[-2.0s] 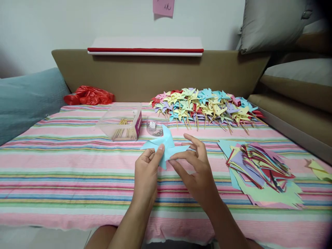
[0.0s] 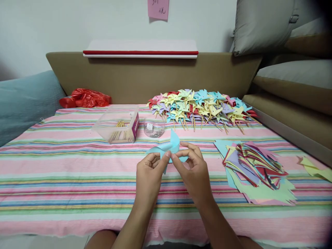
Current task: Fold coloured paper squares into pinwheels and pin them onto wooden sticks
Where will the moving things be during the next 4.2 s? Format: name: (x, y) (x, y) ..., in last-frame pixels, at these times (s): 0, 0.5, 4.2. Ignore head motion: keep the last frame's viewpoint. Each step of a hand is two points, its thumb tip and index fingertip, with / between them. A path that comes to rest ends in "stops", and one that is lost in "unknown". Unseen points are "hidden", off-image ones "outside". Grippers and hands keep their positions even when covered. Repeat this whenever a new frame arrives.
left hand: (172, 153)/(166, 162) (173, 154)/(162, 169) (123, 119)/(120, 121)
right hand: (174, 155)/(175, 158) (174, 156)/(174, 157) (169, 149)/(167, 146)

